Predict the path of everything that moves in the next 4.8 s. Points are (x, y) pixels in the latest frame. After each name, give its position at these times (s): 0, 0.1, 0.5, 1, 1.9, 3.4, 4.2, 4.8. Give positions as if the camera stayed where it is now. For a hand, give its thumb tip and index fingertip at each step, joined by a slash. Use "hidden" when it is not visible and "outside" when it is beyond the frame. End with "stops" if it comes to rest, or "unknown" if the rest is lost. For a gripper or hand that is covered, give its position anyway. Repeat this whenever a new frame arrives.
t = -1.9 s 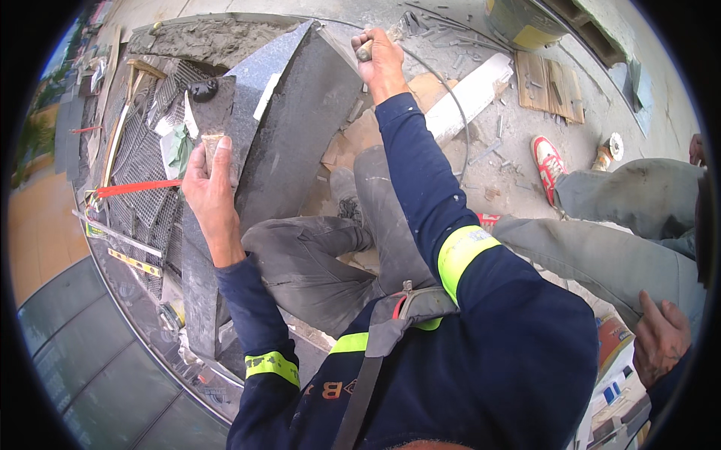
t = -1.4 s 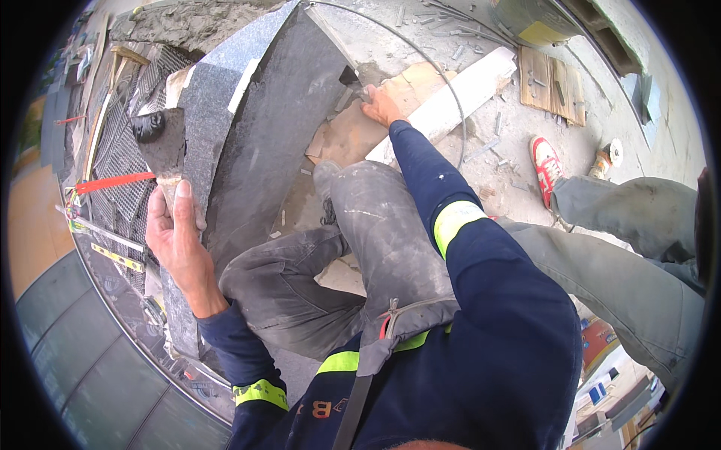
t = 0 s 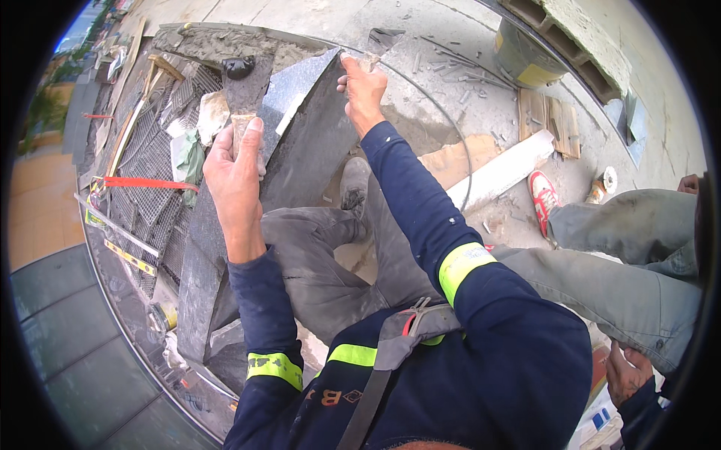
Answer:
wide wooden-handled scraper with black adhesive: (244, 108) (243, 101) (233, 95) (226, 98) (235, 101) (256, 124) (240, 94) (251, 102)
small putty knife with pale handle: (373, 55) (372, 54) (373, 59) (490, 138) (364, 43) (323, 92) (349, 93) (339, 82)
left hand: (254, 121)/(254, 121) (253, 115)/(253, 114) (245, 108)/(245, 106) (235, 110)/(238, 110) (244, 113)/(242, 110) (254, 141)/(241, 133) (253, 109)/(242, 112) (261, 115)/(250, 118)
right hand: (346, 56)/(349, 62) (346, 53)/(350, 60) (355, 60)/(353, 62) (486, 121)/(486, 123) (350, 54)/(356, 54) (359, 108)/(334, 88) (347, 101)/(352, 89) (333, 89)/(345, 80)

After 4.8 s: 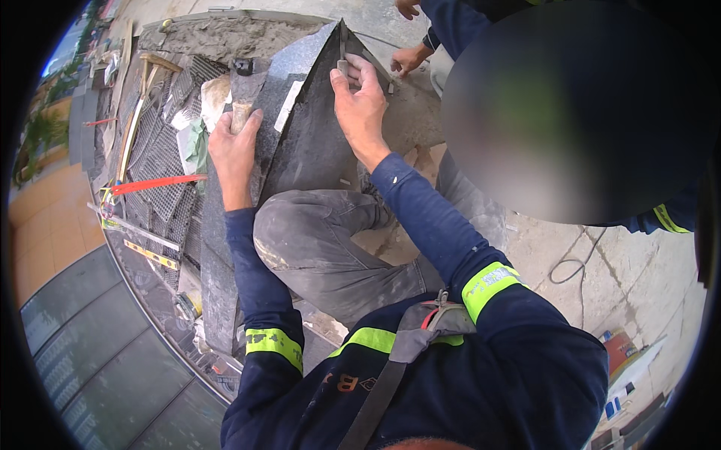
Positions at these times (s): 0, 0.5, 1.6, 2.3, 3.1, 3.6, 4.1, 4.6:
wide wooden-handled scraper with black adhesive: (243, 99) (244, 100) (244, 101) (244, 101) (250, 141) (221, 169) (207, 100) (179, 110)
small putty knife with pale handle: (342, 63) (335, 68) (351, 65) (357, 71) (308, 83) (311, 102) (360, 62) (347, 25)
left hand: (256, 112)/(246, 116) (257, 113)/(247, 114) (258, 115)/(247, 118) (257, 116)/(246, 118) (257, 164)/(242, 156) (239, 188)/(225, 178) (228, 113)/(217, 114) (195, 112)/(196, 119)
right hand: (336, 73)/(349, 59) (325, 78)/(341, 64) (346, 75)/(352, 66) (356, 83)/(360, 70) (329, 100)/(310, 74) (340, 109)/(314, 90) (365, 80)/(368, 57) (358, 24)/(355, 9)

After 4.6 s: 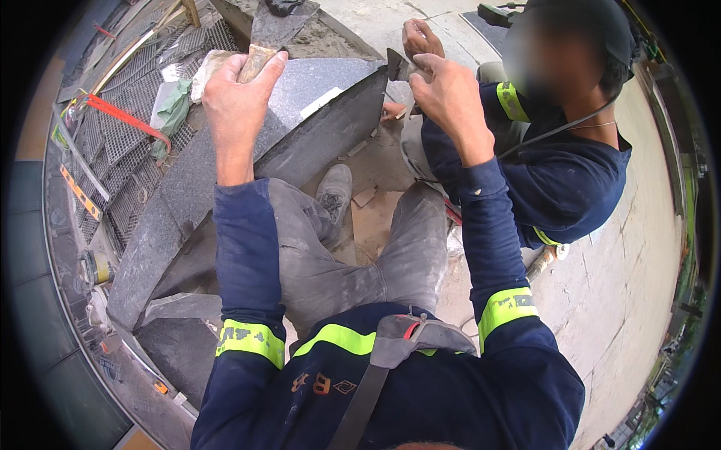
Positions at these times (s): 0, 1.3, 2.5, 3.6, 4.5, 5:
wide wooden-handled scraper with black adhesive: (267, 43) (300, 58) (347, 26) (407, 5) (373, 11) (373, 37)
small putty knife with pale handle: (410, 71) (388, 34) (419, 134) (407, 141) (395, 147) (424, 104)
left hand: (284, 54)/(267, 61) (286, 60)/(291, 78) (359, 51)/(346, 53) (397, 21)/(392, 20) (363, 30)/(361, 27) (384, 62)/(367, 58)
right hand: (420, 75)/(421, 64) (408, 60)/(399, 27) (398, 144)/(403, 144) (394, 137)/(393, 144) (381, 148)/(385, 152) (425, 112)/(409, 110)

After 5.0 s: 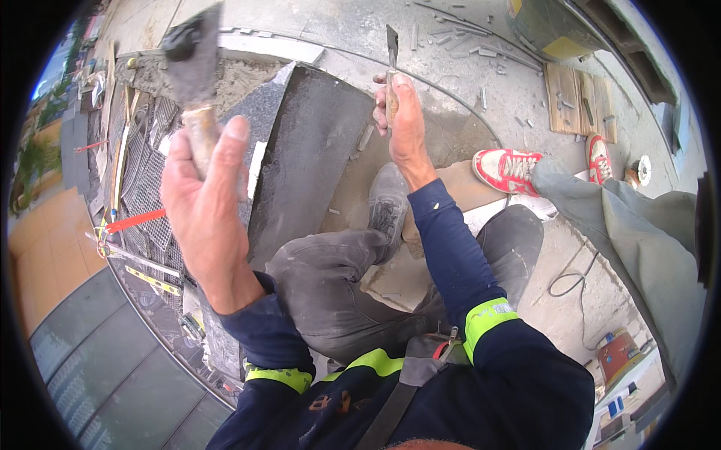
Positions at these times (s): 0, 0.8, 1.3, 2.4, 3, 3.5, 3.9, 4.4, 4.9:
wide wooden-handled scraper with black adhesive: (198, 101) (216, 90) (311, 104) (118, 42) outside hidden hidden hidden (76, 75)
small putty knife with pale handle: (392, 70) (490, 78) (532, 118) (398, 101) (375, 100) (377, 98) (370, 90) (376, 94) (368, 105)
left hand: (237, 119)/(225, 123) (267, 134)/(247, 113) (284, 148)/(331, 142) unknown
right hand: (397, 82)/(378, 87) (508, 99)/(486, 84) (544, 170)/(519, 116) (402, 103)/(395, 111) (380, 96)/(372, 108) (379, 93)/(370, 105) (367, 85)/(357, 100) (386, 107)/(382, 100) (373, 126)/(372, 111)

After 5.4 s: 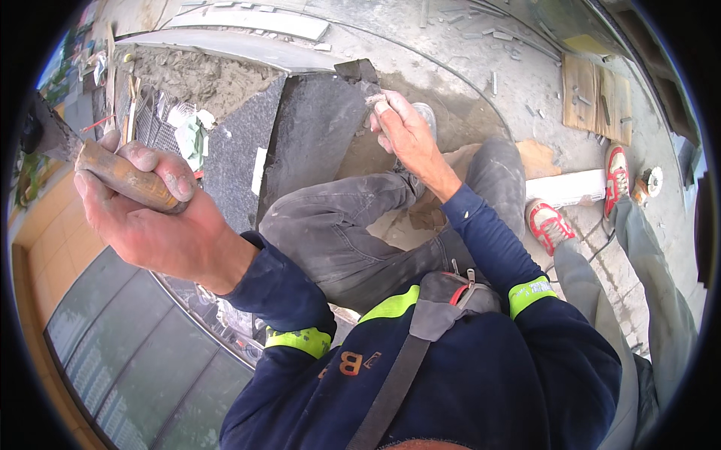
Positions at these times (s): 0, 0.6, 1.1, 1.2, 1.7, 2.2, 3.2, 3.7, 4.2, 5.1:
wide wooden-handled scraper with black adhesive: (85, 154) (101, 124) (96, 126) (99, 123) (102, 121) (103, 117) (97, 131) (100, 80) (106, 76) (109, 69)
small putty knife with pale handle: (372, 94) (366, 70) (396, 67) (376, 71) (366, 58) (364, 61) (373, 63) (370, 63) (364, 65) (372, 74)
left hand: (81, 182)/(112, 134) (81, 160)/(120, 98) (77, 157)/(115, 95) (78, 155)/(114, 95) (77, 166)/(109, 100) (75, 161)/(118, 92) (79, 152)/(117, 98) (92, 111)/(134, 66) (96, 101)/(136, 61) (88, 110)/(132, 63)
right hand: (377, 111)/(369, 97) (380, 78)/(364, 67) (408, 77)/(397, 64) (390, 77)/(377, 63) (381, 63)/(363, 54) (383, 62)/(361, 54) (383, 67)/(369, 57) (380, 68)/(367, 57) (378, 68)/(362, 59) (352, 84)/(350, 84)

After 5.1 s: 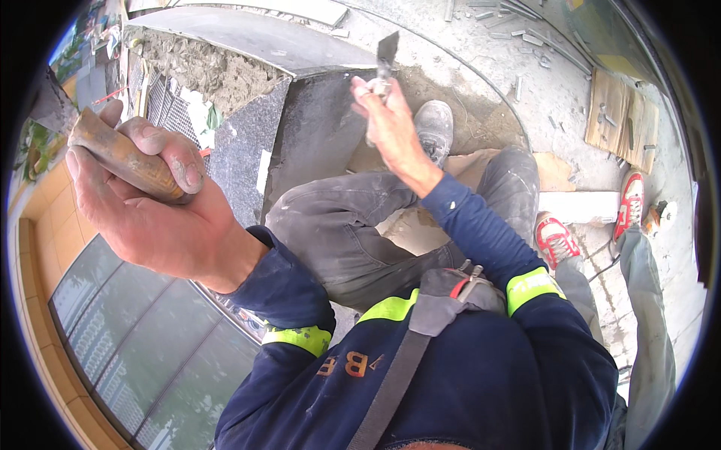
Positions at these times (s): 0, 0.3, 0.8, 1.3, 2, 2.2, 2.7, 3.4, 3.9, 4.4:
wide wooden-handled scraper with black adhesive: (83, 127) (76, 151) (76, 146) (75, 134) (75, 136) (71, 135) (73, 138) (79, 161) (77, 169) (79, 135)
small putty knife with pale handle: (382, 77) (454, 33) (390, 62) (369, 58) (366, 62) (387, 58) (375, 79) (425, 84) (440, 76) (406, 70)
left hand: (72, 176)/(107, 111) (69, 209)/(98, 140) (71, 185)/(109, 114) (68, 177)/(107, 100) (70, 178)/(106, 101) (70, 178)/(106, 104) (71, 177)/(109, 107) (74, 203)/(111, 134) (82, 199)/(105, 146) (93, 150)/(109, 134)
right hand: (359, 88)/(358, 85) (416, 25)/(398, 19) (390, 73)/(385, 54) (384, 60)/(364, 51) (384, 61)/(363, 54) (406, 58)/(387, 51) (371, 86)/(366, 84) (419, 91)/(417, 84) (429, 76)/(427, 68) (408, 73)/(407, 73)

